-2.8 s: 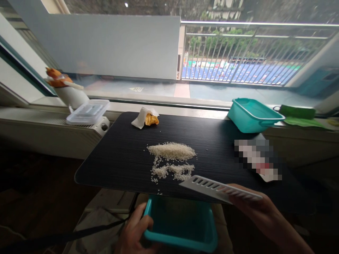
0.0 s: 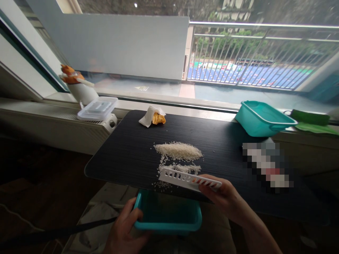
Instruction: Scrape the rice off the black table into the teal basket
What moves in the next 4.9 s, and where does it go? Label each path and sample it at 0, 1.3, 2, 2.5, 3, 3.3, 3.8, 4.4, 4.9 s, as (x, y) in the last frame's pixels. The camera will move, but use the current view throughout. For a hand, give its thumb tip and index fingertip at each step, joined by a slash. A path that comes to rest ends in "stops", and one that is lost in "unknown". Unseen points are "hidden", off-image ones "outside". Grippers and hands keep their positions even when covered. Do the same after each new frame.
white slotted plastic scraper: (189, 181) (190, 183) (196, 174) (199, 178) (199, 183) (193, 178) (191, 191) (222, 187) (236, 191)
teal plastic basket: (168, 212) (167, 212) (169, 212) (174, 214) (173, 214) (171, 214) (175, 216) (188, 224) (188, 223)
left hand: (146, 223)/(141, 225) (145, 223)/(140, 226) (147, 224)/(142, 226) (150, 224)/(146, 227) (148, 224)/(144, 227) (148, 224)/(144, 227) (151, 226)/(147, 228) (165, 230)/(161, 232) (165, 228)/(159, 232)
right hand: (199, 183)/(192, 182) (200, 189)/(192, 188) (204, 183)/(197, 180) (209, 184)/(202, 183) (209, 189)/(202, 188) (204, 186)/(196, 184) (204, 193)/(196, 195) (235, 193)/(225, 188) (248, 199)/(239, 192)

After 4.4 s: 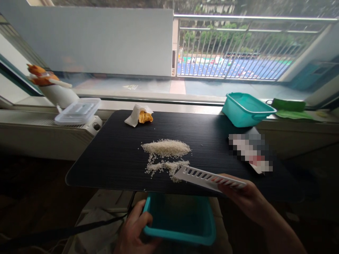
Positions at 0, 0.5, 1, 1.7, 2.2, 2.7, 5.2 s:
white slotted plastic scraper: (208, 179) (221, 182) (221, 188) (210, 192) (202, 189) (186, 180) (160, 135)
teal plastic basket: (179, 219) (179, 219) (180, 220) (178, 219) (176, 218) (167, 214) hidden
left hand: (156, 229)/(151, 231) (155, 227)/(150, 231) (156, 228)/(151, 232) (154, 228)/(149, 232) (153, 228)/(147, 231) (144, 225)/(138, 229) unknown
right hand: (219, 184)/(211, 180) (231, 188)/(224, 182) (233, 192)/(225, 187) (225, 194)/(218, 190) (215, 190)/(207, 188) (194, 184)/(187, 182) (167, 137)/(163, 135)

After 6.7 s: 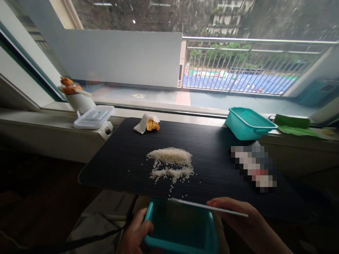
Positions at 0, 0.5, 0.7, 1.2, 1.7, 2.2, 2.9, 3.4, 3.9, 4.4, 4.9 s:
white slotted plastic scraper: (208, 207) (202, 207) (201, 205) (205, 208) (136, 170) (219, 183) (221, 192) (227, 205) (221, 211) (217, 204) (215, 198)
teal plastic basket: (181, 226) (176, 228) (176, 228) (175, 227) (136, 214) (171, 225) (183, 228) (181, 228) stops
left hand: (155, 241)/(150, 243) (150, 240)/(145, 241) (152, 239)/(145, 242) (152, 237)/(146, 239) (116, 229)/(109, 234) (144, 239)/(141, 238) (158, 235)/(153, 237) (157, 236)/(152, 237) stops
right hand: (216, 206)/(208, 205) (210, 208)/(201, 207) (210, 207)/(201, 207) (212, 209)/(202, 209) (148, 178)/(139, 180) (224, 197)/(217, 186) (229, 200)/(220, 193) (237, 211)/(227, 202) (233, 213)/(222, 208) (228, 206)/(217, 201) (224, 202)/(214, 197)

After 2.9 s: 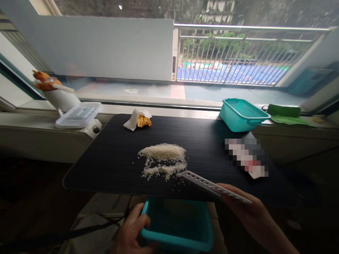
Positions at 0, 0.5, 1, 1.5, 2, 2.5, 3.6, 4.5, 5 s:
white slotted plastic scraper: (213, 187) (219, 199) (214, 207) (210, 199) (208, 194) (197, 186) (185, 196) (169, 186) (161, 176)
teal plastic basket: (177, 224) (175, 225) (175, 225) (174, 225) (173, 225) (170, 222) (165, 220) (153, 215) (150, 215)
left hand: (152, 234)/(146, 236) (150, 235)/(145, 237) (150, 234)/(144, 237) (149, 235)/(143, 238) (150, 235)/(144, 237) (146, 234)/(141, 236) (140, 232)/(134, 235) (130, 228)/(123, 233) (127, 229)/(120, 235)
right hand: (222, 195)/(213, 188) (230, 205)/(220, 196) (225, 208)/(214, 204) (221, 202)/(210, 196) (217, 197)/(207, 193) (206, 188)/(196, 185) (193, 193)/(184, 196) (177, 184)/(171, 185) (172, 179)/(163, 180)

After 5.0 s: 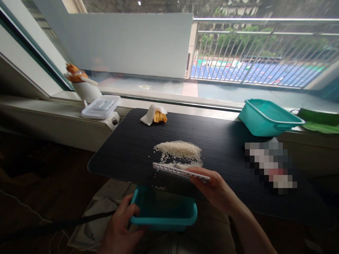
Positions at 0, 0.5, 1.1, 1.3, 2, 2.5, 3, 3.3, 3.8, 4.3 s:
white slotted plastic scraper: (180, 173) (182, 186) (211, 184) (216, 178) (225, 188) (228, 198) (228, 193) (219, 199) (219, 191) (212, 194)
teal plastic basket: (164, 209) (165, 209) (178, 216) (187, 223) (187, 222) (187, 222) (186, 221) (186, 221) (184, 219) (180, 217)
left hand: (143, 218)/(137, 222) (143, 219)/(138, 221) (153, 227)/(148, 230) (161, 229)/(155, 233) (162, 228)/(157, 231) (162, 229)/(157, 232) (162, 228)/(157, 231) (161, 228)/(156, 231) (159, 228)/(153, 230) (156, 225)/(150, 229)
right hand: (191, 177)/(182, 177) (193, 187)/(184, 189) (219, 190)/(209, 186) (225, 185)/(216, 181) (236, 195)/(225, 189) (240, 202)/(229, 198) (237, 199)/(226, 196) (231, 200)/(220, 200) (230, 193)/(219, 190) (223, 194)/(213, 195)

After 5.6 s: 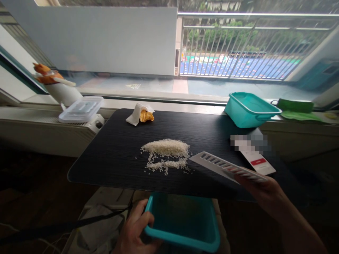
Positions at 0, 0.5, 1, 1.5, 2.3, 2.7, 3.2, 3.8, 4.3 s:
white slotted plastic scraper: (228, 168) (224, 174) (230, 188) (231, 189) (210, 191) (216, 174) (208, 189) (201, 177) (194, 171)
teal plastic basket: (182, 221) (184, 222) (184, 222) (182, 221) (180, 221) (180, 220) (179, 220) (172, 215) (165, 212)
left hand: (154, 230)/(150, 234) (155, 231)/(151, 235) (156, 232)/(152, 234) (155, 231)/(151, 235) (155, 231)/(150, 235) (154, 230)/(149, 234) (154, 229)/(149, 233) (147, 227)/(141, 231) (142, 224)/(136, 228)
right hand: (233, 175)/(226, 168) (234, 181)/(225, 174) (241, 194)/(231, 186) (243, 199)/(231, 190) (222, 195)/(212, 195) (224, 182)/(215, 176) (220, 192)/(210, 190) (208, 182)/(200, 181) (203, 176)/(195, 174)

